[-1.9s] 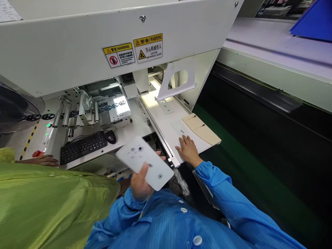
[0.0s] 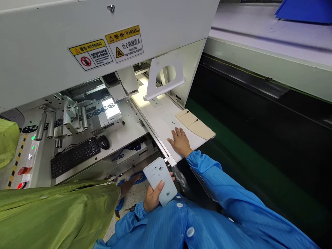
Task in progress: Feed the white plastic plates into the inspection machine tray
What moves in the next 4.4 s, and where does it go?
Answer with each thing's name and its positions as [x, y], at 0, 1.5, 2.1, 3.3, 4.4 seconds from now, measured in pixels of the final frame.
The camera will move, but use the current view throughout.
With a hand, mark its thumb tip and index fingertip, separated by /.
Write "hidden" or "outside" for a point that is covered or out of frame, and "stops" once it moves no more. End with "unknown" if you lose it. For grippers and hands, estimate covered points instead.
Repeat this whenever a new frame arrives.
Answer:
stack of white plastic plates: [160, 181] [162, 185] [172, 184] [184, 204] [182, 189]
left hand: [162, 180]/[168, 173] [165, 183]/[168, 174] [169, 181]/[171, 174] [181, 199]/[178, 185] [190, 189]/[182, 175]
right hand: [168, 138]/[172, 130] [221, 128]/[220, 124] [173, 179]/[172, 174] outside [202, 209]/[201, 194]

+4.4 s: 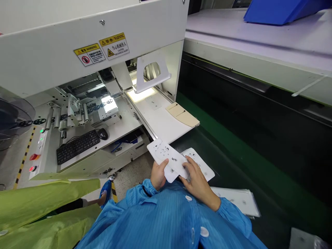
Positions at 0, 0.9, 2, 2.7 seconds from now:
stack of white plastic plates: [164, 159] [147, 147] [150, 145] [150, 145]
white plastic plate: [177, 163] [166, 120] [167, 117] [165, 115]
left hand: [169, 157]/[165, 150] [149, 142]/[150, 140] [152, 140]/[152, 139] [152, 139]/[151, 138]
right hand: [181, 175]/[181, 165] [168, 131]/[171, 124] [162, 130]/[166, 123] [162, 131]/[166, 122]

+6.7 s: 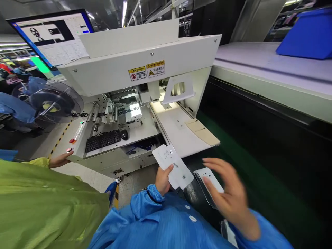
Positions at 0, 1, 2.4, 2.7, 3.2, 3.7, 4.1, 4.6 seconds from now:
stack of white plastic plates: [173, 167] [167, 158] [167, 158] [168, 157] [168, 158] [167, 158] [165, 160] [165, 160]
white plastic plate: hidden [179, 162] [186, 135] [186, 134] [187, 133] [187, 132] [186, 131] [185, 129]
left hand: [174, 164]/[171, 158] [169, 154]/[172, 152] [168, 153]/[170, 153] [169, 152]/[171, 152] [169, 152]/[172, 153] [168, 153]/[171, 152] [166, 154]/[169, 153] [165, 154]/[169, 154]
right hand: [198, 179]/[197, 166] [180, 173]/[184, 162] [182, 148]/[186, 141] [180, 146]/[185, 139] [180, 145]/[185, 138] [181, 145]/[186, 138] [182, 145]/[186, 139] [183, 140]/[185, 135]

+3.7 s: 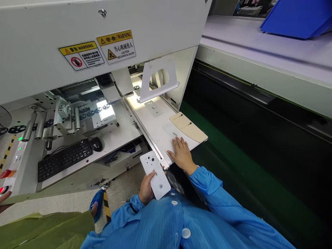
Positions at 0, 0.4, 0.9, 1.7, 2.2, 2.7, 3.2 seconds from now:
stack of white plastic plates: [155, 175] [153, 178] [152, 179] [139, 180] [144, 191] [154, 192] [156, 191]
white plastic plate: [173, 133] [173, 132] [172, 134] [154, 144] stops
left hand: [155, 169]/[158, 163] [153, 173]/[157, 166] [152, 173]/[157, 167] [138, 179]/[140, 169] [138, 188]/[142, 180] [151, 198]/[156, 182] [157, 192]/[159, 183]
right hand: [168, 150]/[173, 139] [170, 150]/[173, 140] [171, 148]/[173, 139] [166, 160]/[169, 145] [163, 178]/[163, 164] [158, 202]/[165, 174] [166, 203]/[168, 178]

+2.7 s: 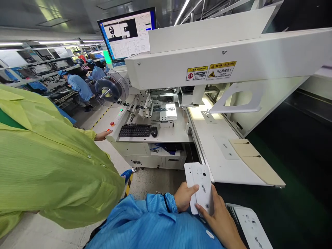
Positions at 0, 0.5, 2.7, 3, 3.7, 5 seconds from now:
stack of white plastic plates: [199, 188] [200, 190] [192, 179] [192, 183] [205, 176] [212, 177]
white plastic plate: hidden hidden hidden [206, 184] [236, 163] [236, 160]
left hand: [201, 186]/[204, 182] [205, 188]/[205, 186] [197, 183]/[197, 175] [192, 171]/[196, 172] [210, 171]/[209, 173] [216, 171]/[215, 173]
right hand: [199, 199]/[212, 184] [206, 208]/[213, 190] unknown

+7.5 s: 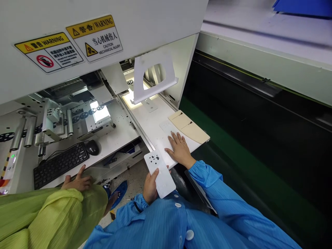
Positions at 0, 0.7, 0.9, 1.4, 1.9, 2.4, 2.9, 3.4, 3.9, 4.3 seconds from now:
stack of white plastic plates: [160, 174] [161, 171] [166, 176] [168, 185] [165, 189] [167, 188] [167, 187] [168, 186] [168, 184] [169, 183]
white plastic plate: [170, 130] [160, 143] stops
left hand: [160, 168]/[162, 163] [158, 170]/[165, 166] [165, 179]/[170, 175] [167, 190]/[167, 200] [166, 196]/[167, 201] [173, 194]/[171, 201] [174, 193]/[171, 200] [174, 191]/[172, 199] [174, 188]/[172, 197] [175, 188]/[172, 197]
right hand: [166, 149]/[169, 137] [167, 189]/[168, 176] [172, 192]/[173, 179] [172, 198]/[173, 182] [174, 204]/[171, 186] [175, 211]/[173, 191] [175, 210]/[174, 190] [175, 209]/[174, 189] [176, 206]/[174, 184] [176, 205]/[175, 184]

